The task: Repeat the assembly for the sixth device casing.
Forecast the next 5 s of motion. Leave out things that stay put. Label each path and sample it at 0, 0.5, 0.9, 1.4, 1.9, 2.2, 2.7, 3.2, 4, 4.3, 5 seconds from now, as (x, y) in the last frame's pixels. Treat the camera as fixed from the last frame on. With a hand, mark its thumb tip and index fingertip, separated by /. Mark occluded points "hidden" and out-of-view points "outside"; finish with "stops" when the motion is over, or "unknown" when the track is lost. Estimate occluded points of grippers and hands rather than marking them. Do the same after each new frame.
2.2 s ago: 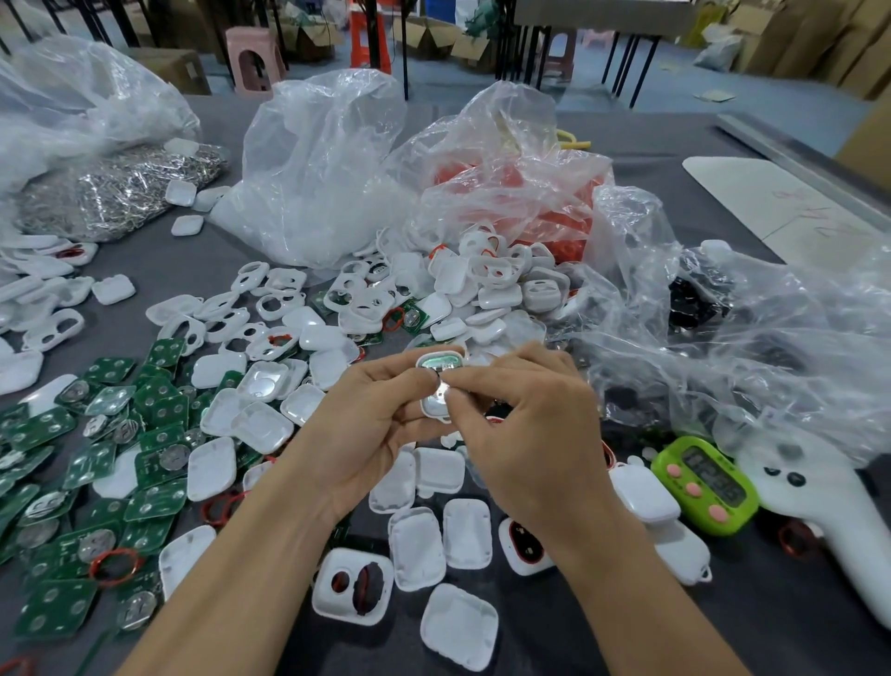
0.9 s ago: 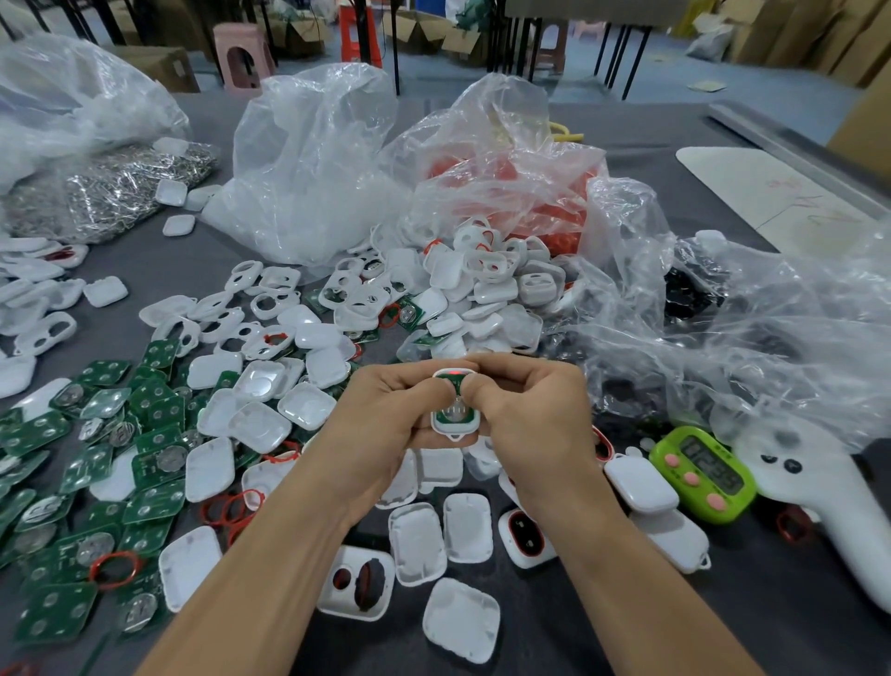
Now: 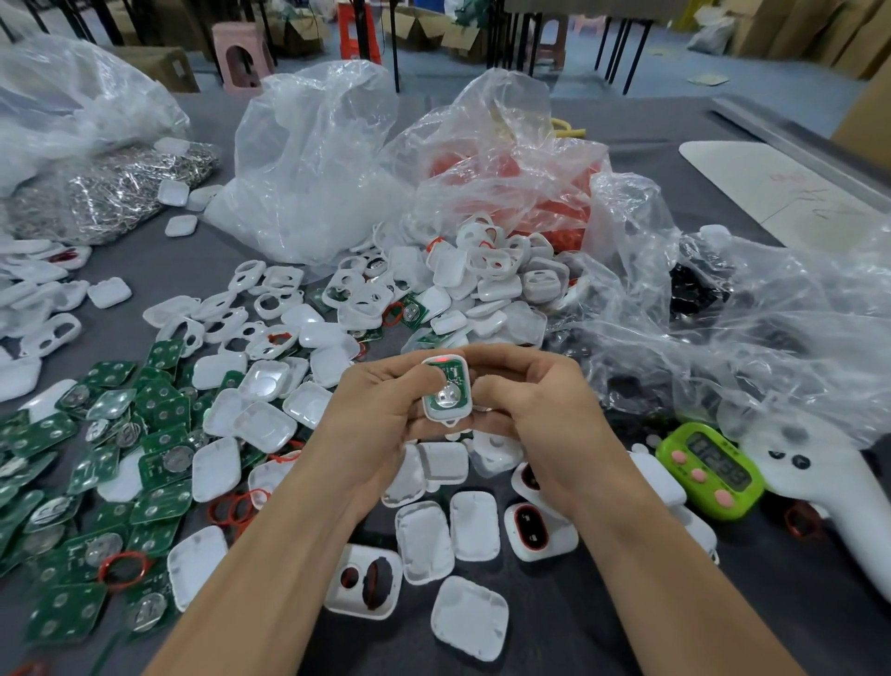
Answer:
white device casing with red-rimmed black lens: (447, 389) (454, 390) (455, 383) (450, 388) (450, 390) (445, 390) (454, 389) (453, 390) (432, 382) (423, 376) (435, 372)
green circuit board with coin cell: (447, 386) (457, 378) (455, 380) (448, 373) (447, 374) (443, 373) (455, 385) (458, 384) (433, 379) (426, 373) (434, 369)
left hand: (438, 386)/(473, 367) (451, 386)/(479, 364) (444, 375)/(474, 357) (467, 385)/(478, 361) (470, 388)/(477, 360) (470, 388)/(473, 363) (446, 383)/(475, 363) (457, 385)/(476, 365) (431, 379)/(449, 358) (421, 371)/(435, 352) (412, 371)/(441, 347)
right hand: (473, 396)/(451, 365) (454, 395)/(457, 352) (479, 372)/(460, 353) (472, 380)/(460, 356) (472, 381)/(460, 356) (480, 377)/(456, 359) (482, 375)/(461, 354) (478, 376)/(459, 357) (537, 362)/(525, 347) (510, 351)/(509, 364) (524, 346)/(519, 334)

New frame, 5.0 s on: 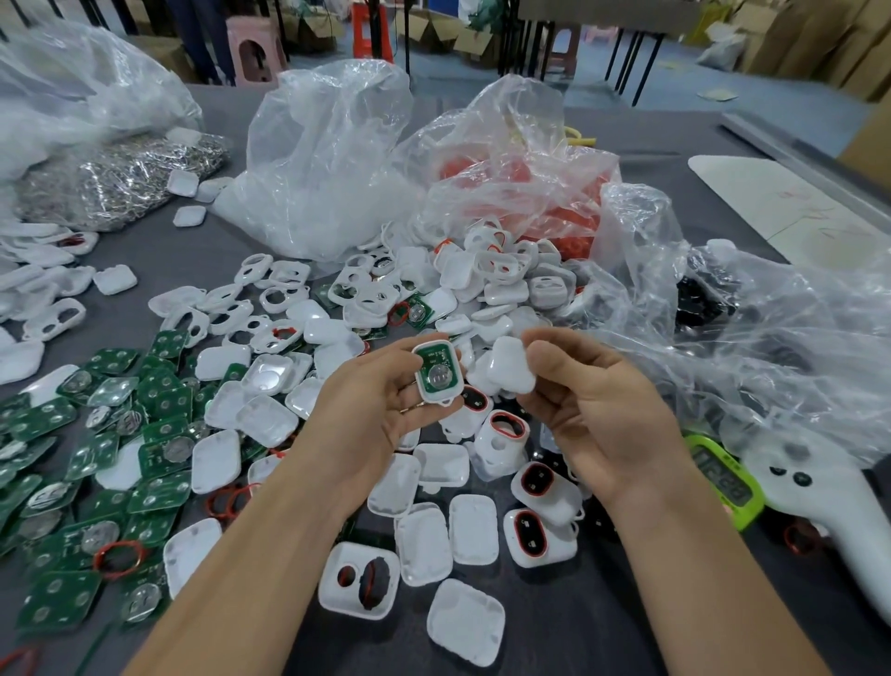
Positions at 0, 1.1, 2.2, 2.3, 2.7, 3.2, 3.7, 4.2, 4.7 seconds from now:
white device casing with red-rimmed black lens: (439, 372) (443, 366) (445, 369) (445, 369) (455, 369) (452, 365) (450, 364) (453, 379) (461, 387)
white back cover: (510, 365) (526, 421) (459, 359) (459, 359) (456, 362) (452, 361) (450, 360) (453, 377) (461, 384)
left hand: (416, 371)/(446, 348) (435, 392)/(458, 343) (453, 380)/(463, 329) (453, 378)/(464, 328) (449, 389)/(466, 335) (443, 374)/(464, 331) (442, 371)/(461, 330) (446, 380)/(474, 347) (452, 389)/(479, 356)
right hand: (531, 350)/(526, 338) (570, 433)/(485, 410) (467, 370)/(475, 360) (465, 370)/(476, 361) (463, 373)/(481, 372) (465, 358)/(485, 370) (464, 348)/(476, 369) (464, 366)/(446, 371) (469, 368)/(457, 381)

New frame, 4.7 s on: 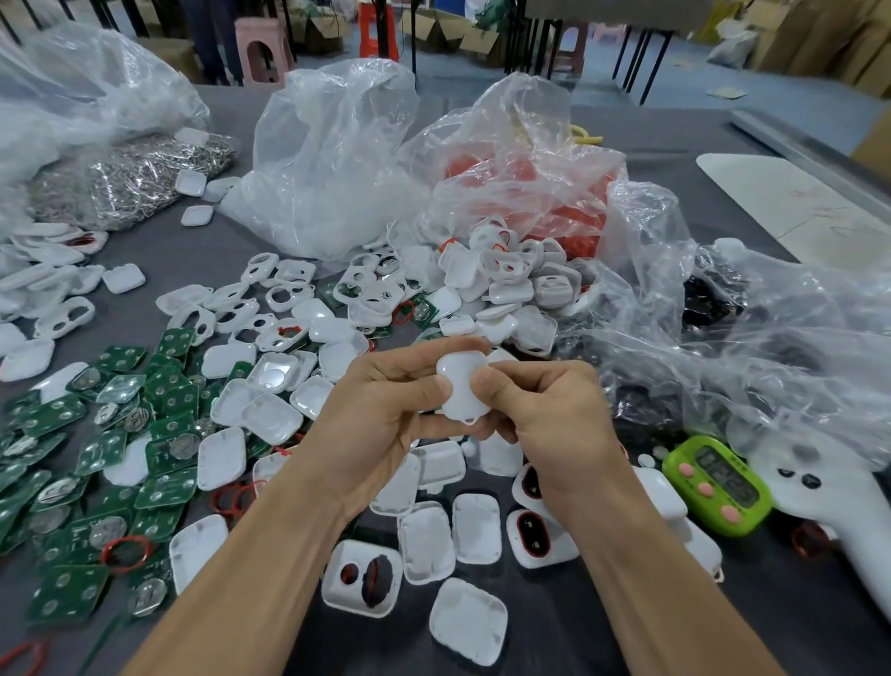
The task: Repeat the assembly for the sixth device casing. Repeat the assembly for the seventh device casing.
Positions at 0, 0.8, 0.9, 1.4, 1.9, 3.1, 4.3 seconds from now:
white device casing with red-rimmed black lens: (464, 386) (452, 362) (454, 350) (479, 383) (471, 384) (467, 517) (467, 517)
white back cover: (464, 383) (452, 359) (454, 350) hidden hidden hidden hidden
left hand: (454, 388)/(481, 355) (456, 393)/(463, 322) (448, 384)/(467, 312) (464, 381)/(492, 352) (473, 370)/(483, 354) (380, 358)/(370, 304) (409, 356)/(412, 320)
right hand: (472, 367)/(460, 380) (467, 377)/(457, 364) (442, 377)/(441, 366) (479, 379)/(449, 384) (465, 413)/(445, 397) (537, 414)/(515, 398) (578, 482)/(494, 447)

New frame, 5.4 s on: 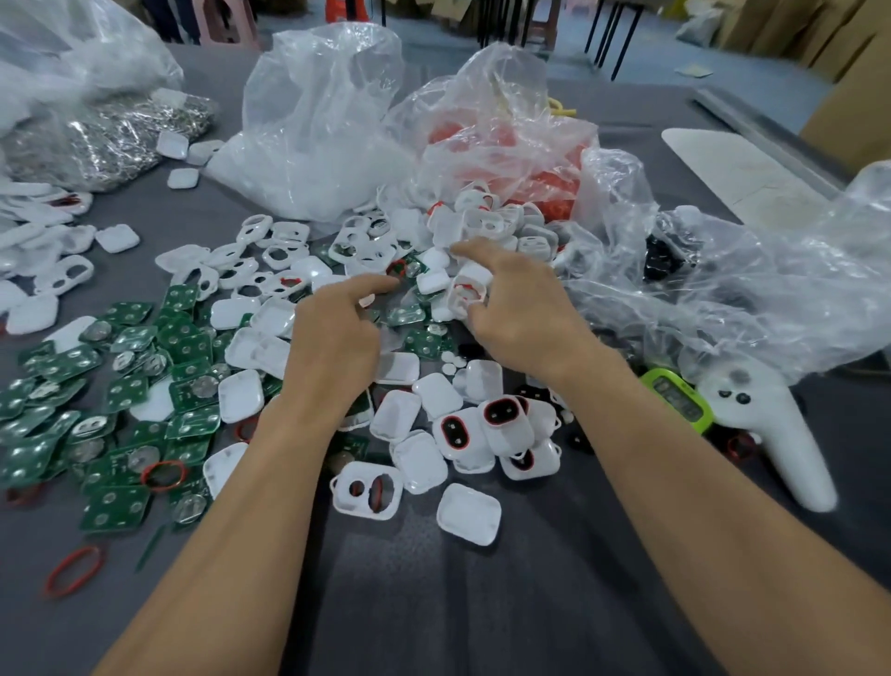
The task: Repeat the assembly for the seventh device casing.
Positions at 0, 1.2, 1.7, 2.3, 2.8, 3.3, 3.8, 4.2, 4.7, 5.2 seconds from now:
white front shell with cutouts: hidden hidden hidden hidden (420, 304) (342, 269) (199, 235) (354, 298) (431, 331) (441, 328)
red oval ring: hidden hidden hidden hidden hidden hidden hidden (420, 303) (459, 315) (444, 317)
assembled white device with black lens: hidden (479, 342) (534, 401) hidden hidden hidden (586, 383) stops
left hand: (358, 325)/(398, 283) (479, 323)/(483, 308) (385, 286)/(404, 275) (396, 320)/(412, 323) (441, 298)/(447, 290) (340, 277)/(367, 261) (178, 215)/(219, 220) (381, 305)/(372, 265) (430, 328)/(430, 306) (428, 326)/(442, 297)
right hand: (481, 310)/(451, 256) (470, 358)/(454, 327) (501, 389)/(500, 360) (371, 250)/(354, 253) (440, 280)/(432, 261) (488, 309)/(477, 299) (312, 385)/(290, 376) (424, 318)/(415, 302) (448, 328)/(458, 291) (438, 331)/(437, 301)

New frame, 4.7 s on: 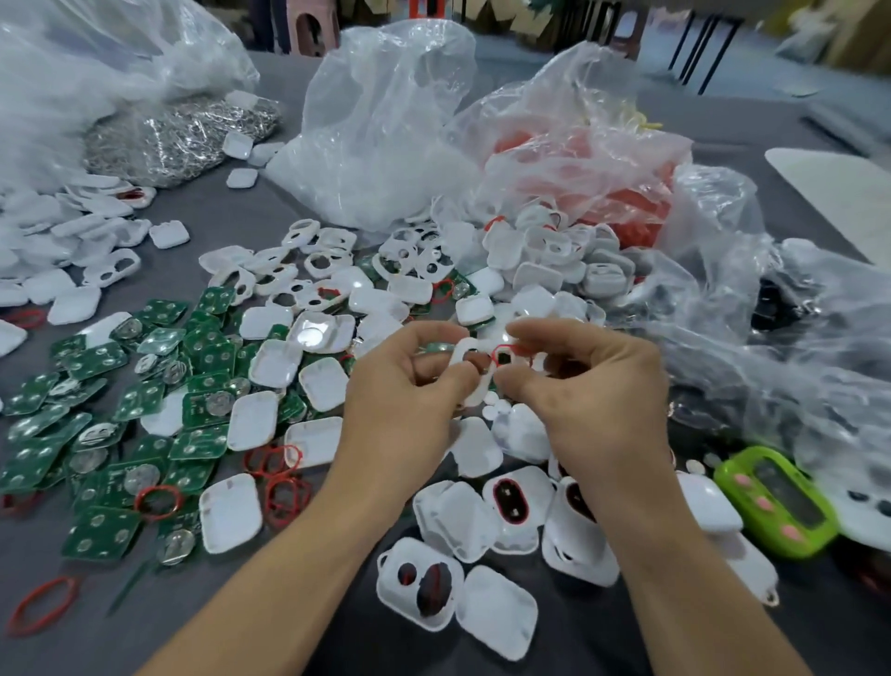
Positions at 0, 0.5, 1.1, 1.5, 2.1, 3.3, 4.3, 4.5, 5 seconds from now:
white front shell with cutouts: (472, 369) (483, 367) (468, 389) (477, 373) (477, 352) (475, 375) (488, 403) (483, 400) (467, 356)
red oval ring: (507, 354) (489, 356) (487, 352) (485, 349) (483, 355) (479, 374) (488, 391) (485, 387) (478, 357)
left hand: (471, 365)/(473, 340) (469, 362)/(488, 331) (473, 387)/(490, 361) (474, 364)/(480, 341) (477, 361)/(486, 326) (487, 396)/(490, 352) (495, 435)/(506, 376) (498, 429)/(500, 371) (472, 366)/(500, 324)
right hand: (492, 368)/(509, 327) (480, 371)/(482, 337) (480, 381)/(469, 359) (487, 357)/(486, 335) (490, 359)/(499, 350) (492, 360)/(487, 360) (496, 410)/(496, 383) (492, 393)/(497, 374) (487, 360)/(479, 342)

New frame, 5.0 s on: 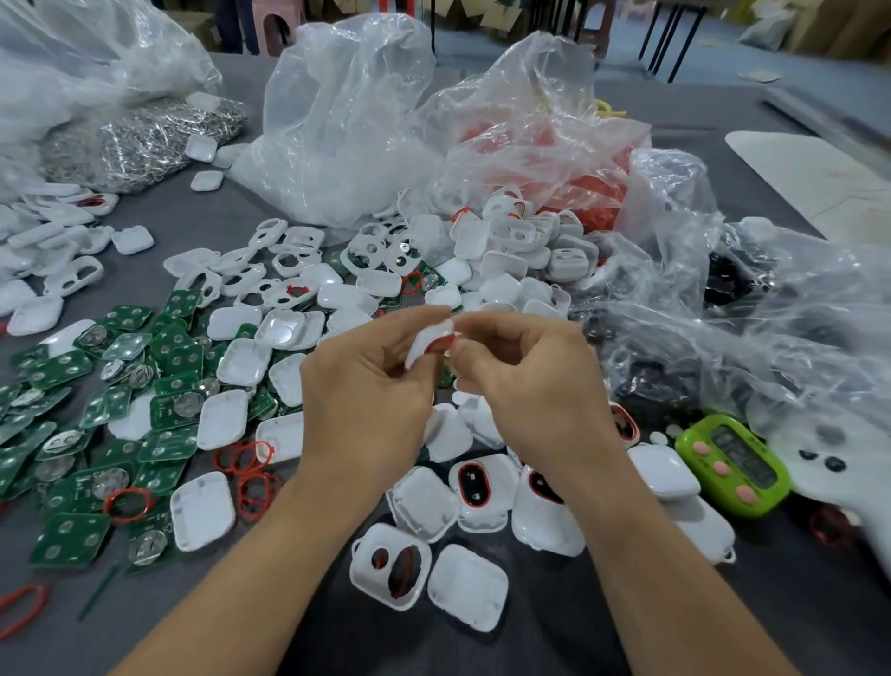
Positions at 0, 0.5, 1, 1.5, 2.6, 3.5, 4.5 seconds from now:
white front shell with cutouts: (430, 343) (462, 355) (453, 359) (436, 349) (444, 349) (427, 341) (465, 353)
red oval ring: (441, 343) (466, 342) (459, 347) (438, 337) (453, 339) (427, 335) hidden
left hand: (437, 353)/(459, 309) (470, 348)/(491, 329) (460, 362)/(470, 356) (446, 354)/(457, 342) (454, 349)/(478, 339) (458, 355)/(438, 356) (472, 361)/(505, 334)
right hand: (450, 346)/(441, 328) (484, 347)/(475, 346) (678, 324)/(646, 337) (632, 288)/(588, 288) (477, 357)/(470, 363) (473, 343)/(465, 364) (484, 332)/(484, 334)

